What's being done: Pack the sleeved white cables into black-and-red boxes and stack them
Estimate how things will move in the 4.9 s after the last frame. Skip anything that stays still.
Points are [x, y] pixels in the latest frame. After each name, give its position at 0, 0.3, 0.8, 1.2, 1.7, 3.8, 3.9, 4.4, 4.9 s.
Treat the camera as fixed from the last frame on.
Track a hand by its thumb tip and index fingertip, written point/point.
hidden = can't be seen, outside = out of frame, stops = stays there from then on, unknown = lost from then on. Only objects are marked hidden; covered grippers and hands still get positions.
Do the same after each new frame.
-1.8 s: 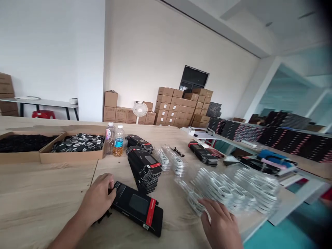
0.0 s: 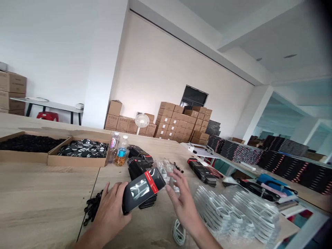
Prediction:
black-and-red window box: [141, 190] [141, 196] [139, 214] [139, 219] [144, 233] hidden hidden hidden hidden
white cable in clear sleeve: [140, 190] [140, 198] [141, 213] [140, 216] [142, 221] hidden hidden hidden hidden
black-and-red window box: [147, 171] [147, 171] [147, 171] [147, 171] [147, 171] [147, 171] [147, 171] [146, 172] [92, 168]
left hand: [124, 207]/[130, 185] [136, 212]/[134, 188] [133, 204]/[141, 195] [133, 203]/[133, 201] [138, 197]/[145, 196] [12, 183]/[19, 165] [78, 181]/[83, 172] [125, 191]/[122, 206] [107, 179]/[106, 176]
right hand: [166, 186]/[165, 173] [151, 195]/[147, 184] [154, 201]/[149, 196] [150, 204]/[149, 203] [149, 197]/[149, 200] [129, 216]/[124, 220] [132, 212]/[129, 208] [148, 187]/[142, 177] [121, 195]/[116, 197]

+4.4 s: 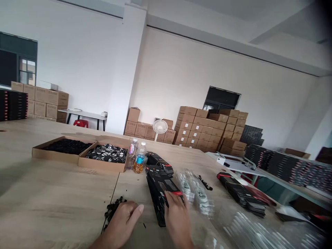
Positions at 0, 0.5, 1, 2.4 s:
black-and-red window box: [166, 185] [113, 174] [125, 173] [139, 180]
left hand: [143, 204]/[139, 221] [125, 187]/[124, 184] [126, 195]/[127, 194] [139, 208]/[137, 209]
right hand: [169, 204]/[162, 191] [139, 207]/[134, 208] [137, 224]/[132, 222] [139, 209]/[136, 209]

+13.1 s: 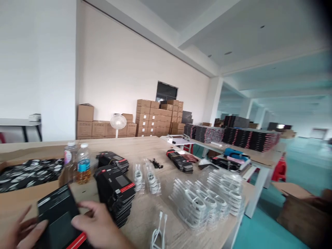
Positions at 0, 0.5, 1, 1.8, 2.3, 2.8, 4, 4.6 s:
black-and-red window box: [61, 221] outside [51, 233] outside outside [55, 243] outside outside
white cable in clear sleeve: [159, 234] [159, 234] [159, 234] [136, 222] [112, 222] [68, 233] [108, 248] outside
right hand: [73, 223]/[80, 203] [69, 240]/[68, 231] [120, 192]/[116, 192] [155, 233]/[143, 203] [134, 233]/[121, 200] [101, 226]/[100, 207] [129, 222]/[126, 218] [121, 214]/[124, 219]

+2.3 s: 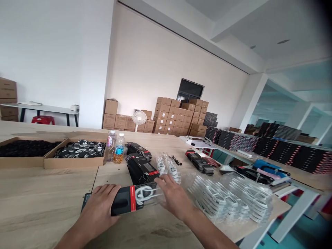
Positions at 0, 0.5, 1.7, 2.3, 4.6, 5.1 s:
black-and-red window box: [117, 200] [123, 192] [153, 208] [157, 211] hidden hidden
white cable in clear sleeve: [146, 194] [124, 191] [155, 204] [157, 206] hidden hidden
left hand: [115, 210]/[124, 189] [118, 198]/[120, 181] [147, 189]/[148, 187] [152, 184]/[156, 185] outside outside
right hand: [162, 206]/[152, 181] [145, 192]/[141, 181] [165, 193]/[164, 190] [162, 186]/[163, 190] unknown

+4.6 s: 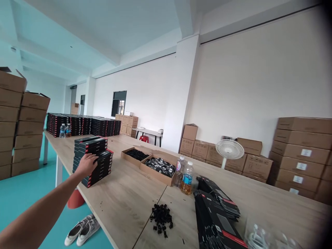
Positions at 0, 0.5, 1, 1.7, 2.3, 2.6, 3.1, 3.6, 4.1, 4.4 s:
black-and-red window box: [222, 223] [222, 223] [222, 223] [222, 223] [222, 223] [218, 228] [156, 177] [165, 180] [167, 181] [168, 181]
small black clip: hidden hidden hidden hidden hidden hidden hidden [171, 227] [174, 221] [178, 213]
left hand: [98, 160]/[99, 157] [99, 158]/[99, 155] [140, 238]/[149, 223] outside [173, 220]/[180, 221] [176, 220]/[178, 228] [164, 185]/[168, 188] [168, 201]/[169, 198] [169, 204]/[171, 202] [169, 202]/[170, 205]

